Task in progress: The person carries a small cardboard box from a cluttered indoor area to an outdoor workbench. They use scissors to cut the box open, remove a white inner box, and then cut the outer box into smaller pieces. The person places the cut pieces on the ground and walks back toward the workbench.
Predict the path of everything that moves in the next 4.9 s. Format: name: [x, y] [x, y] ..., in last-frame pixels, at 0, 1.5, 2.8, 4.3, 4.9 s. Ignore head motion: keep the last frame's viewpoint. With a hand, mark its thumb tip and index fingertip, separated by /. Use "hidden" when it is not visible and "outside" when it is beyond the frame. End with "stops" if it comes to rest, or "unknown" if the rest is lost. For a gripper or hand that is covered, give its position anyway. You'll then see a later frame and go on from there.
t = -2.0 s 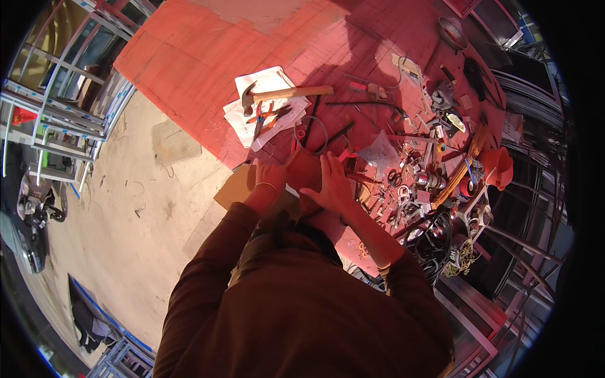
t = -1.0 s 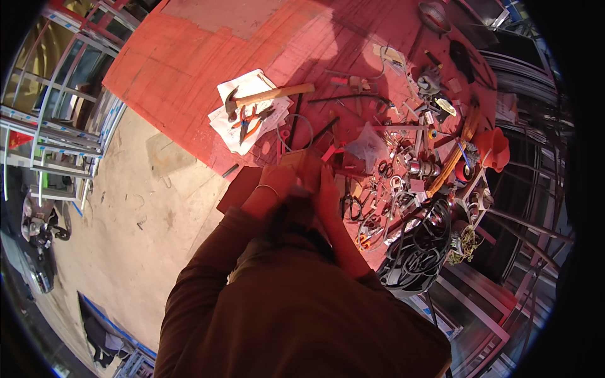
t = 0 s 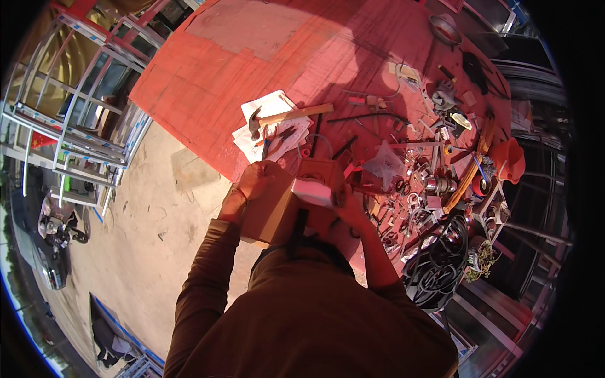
brown cardboard box: [288, 198] [283, 201] [299, 181] [262, 138] [275, 132]
small white box: [313, 192] [301, 177] [319, 167] [368, 151] [335, 128]
left hand: [272, 178]/[276, 166] [262, 184]/[258, 178] [283, 187]/[278, 180] [234, 188]/[210, 176] [280, 200]/[275, 196]
right hand: [332, 203]/[342, 181] [298, 184]/[301, 183] [310, 180]/[319, 178] [375, 157]/[379, 158] [359, 223]/[372, 220]

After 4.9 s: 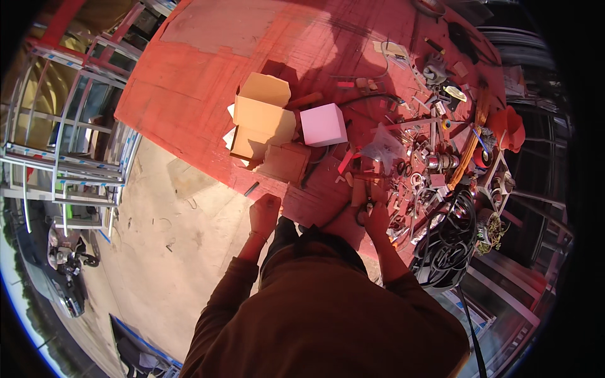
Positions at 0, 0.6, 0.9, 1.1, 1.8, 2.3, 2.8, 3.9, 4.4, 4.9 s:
brown cardboard box: [265, 130] [267, 126] [265, 174] [265, 175] [270, 180] [271, 188] [266, 188] [269, 190] [270, 204] [266, 209]
large black-handled scissors: [367, 207] [376, 211] [348, 204] [331, 197] [316, 203] [316, 203] [306, 205] [298, 165] [306, 169] [307, 175]
left hand: [280, 200]/[275, 196] [278, 157]/[271, 150] [296, 189]/[295, 183] [273, 179]/[285, 173] [264, 169]/[254, 155] [257, 165]/[250, 156] [252, 163]/[247, 163] [271, 142]/[272, 133] [274, 151]/[274, 139] [276, 158]/[277, 140]
right hand: [364, 211]/[376, 205] [373, 212]/[379, 212] [341, 205]/[345, 206] [322, 203]/[326, 203] [313, 211]/[318, 220] [313, 211]/[320, 219] [306, 201]/[303, 216] [293, 165]/[296, 180] [300, 165]/[298, 185] [302, 165]/[298, 188]

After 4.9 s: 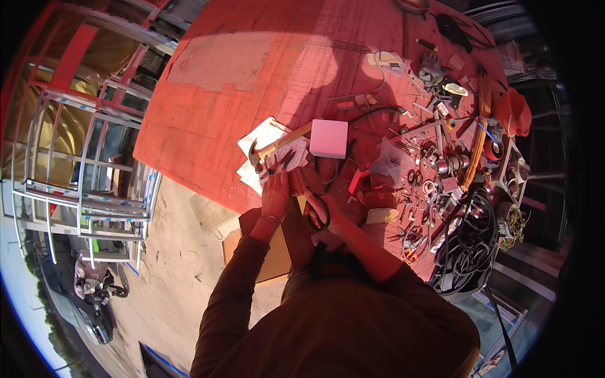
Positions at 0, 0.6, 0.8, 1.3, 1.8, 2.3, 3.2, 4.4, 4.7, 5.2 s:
brown cardboard box: [282, 236] [280, 228] [285, 230] [288, 231] [288, 212] [275, 191] [293, 191] [273, 176] [280, 187] [282, 191]
large black-handled scissors: [312, 201] [385, 205] [390, 206] [403, 207] [403, 207] [403, 207] [404, 203] [314, 225] stops
left hand: [286, 187]/[284, 170] [266, 185]/[263, 168] [273, 184]/[274, 168] [267, 194]/[277, 181] [234, 179]/[235, 172] [216, 173]/[227, 164] [259, 183]/[254, 178] [276, 197]/[278, 200] [288, 209]/[289, 213] [292, 213]/[294, 216]
right hand: [309, 192]/[308, 213] [380, 207]/[389, 206] [370, 204]/[382, 187] [329, 180]/[324, 171] [355, 166]/[352, 168] [341, 157]/[335, 157] [404, 212]/[413, 205] [330, 231]/[320, 236] [322, 228]/[325, 236] [324, 225]/[333, 236]

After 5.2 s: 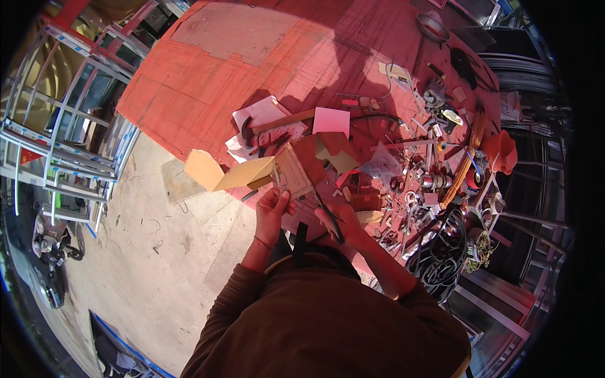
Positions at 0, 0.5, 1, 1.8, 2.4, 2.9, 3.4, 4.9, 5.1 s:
brown cardboard box: [281, 168] [286, 173] [279, 199] [275, 175] [250, 164] [259, 172] [250, 152] [255, 156] [252, 160]
large black-handled scissors: [323, 208] [348, 186] [354, 186] [369, 176] [327, 163] [324, 166] [337, 180] [329, 212] [382, 220]
left hand: [287, 193]/[288, 196] [287, 199]/[288, 205] [270, 223]/[270, 228] [240, 205]/[246, 203] [260, 194]/[259, 175] [281, 170]/[291, 163] [264, 141]/[263, 138] [264, 154]/[264, 151] [258, 156]/[257, 152]
right hand: [320, 210]/[324, 224] [333, 186]/[336, 190] [334, 194]/[343, 190] [357, 184]/[367, 182] [318, 171]/[325, 167] [314, 174]/[325, 165] [317, 186]/[317, 183] [334, 215]/[327, 226] [376, 219]/[384, 218]

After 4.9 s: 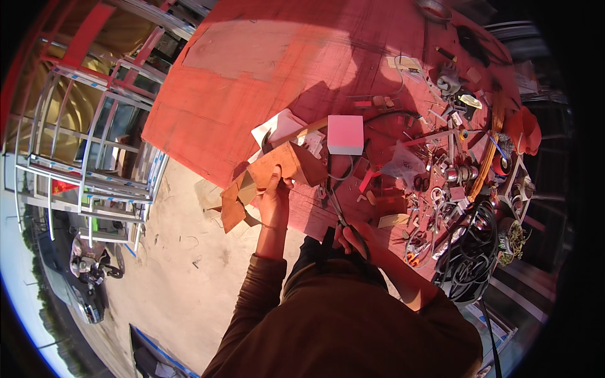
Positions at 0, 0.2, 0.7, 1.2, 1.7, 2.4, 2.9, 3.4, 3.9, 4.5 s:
brown cardboard box: [268, 175] [265, 178] [279, 195] [277, 199] [279, 180] [269, 206] [240, 224] [223, 261] [229, 208] [242, 220]
large black-handled scissors: [342, 222] [406, 222] [411, 229] stops
left hand: [276, 171]/[276, 168] [270, 175]/[270, 171] [287, 194]/[291, 190] [235, 204]/[243, 184] [278, 233]/[247, 203] [247, 245]/[248, 226] [234, 238]/[227, 222] [186, 270]/[176, 251] [197, 220]/[186, 207] [224, 203]/[227, 190]
right hand: [350, 224]/[346, 235] [401, 221]/[409, 219] [334, 201]/[338, 185] [333, 200]/[330, 192] [330, 179]/[323, 163] [290, 168]/[289, 161] [264, 205]/[275, 194] [307, 145]/[301, 143] [290, 194]/[279, 191] [257, 242]/[251, 194]

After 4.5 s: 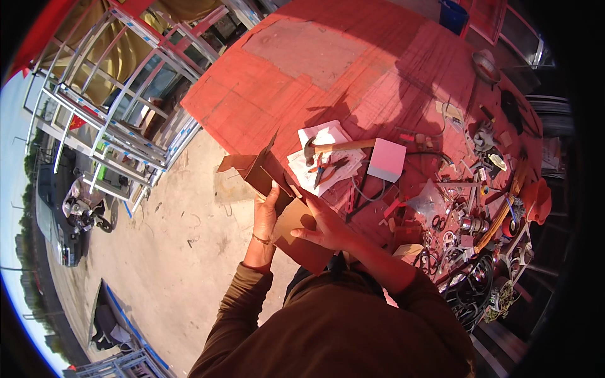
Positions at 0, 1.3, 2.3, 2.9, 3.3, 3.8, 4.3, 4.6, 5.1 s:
brown cardboard box: [284, 208] [323, 184] [326, 180] [326, 173] [340, 173] [310, 161] [314, 165] [316, 159] [287, 178]
left hand: [271, 186]/[274, 176] [306, 209]/[293, 195] [307, 200]/[289, 195] [313, 201]/[310, 194] [338, 217]/[332, 204] [324, 200]/[317, 190] [317, 194]/[316, 190] [310, 191]/[296, 180] [285, 183]/[262, 148]
right hand: [294, 232]/[301, 186] [323, 195]/[321, 194] [330, 195]/[329, 187] [360, 174]/[338, 176] [338, 181]/[338, 177] [338, 178]/[338, 185] [335, 186]/[335, 185] [337, 185]/[339, 180] [325, 225]/[330, 216]

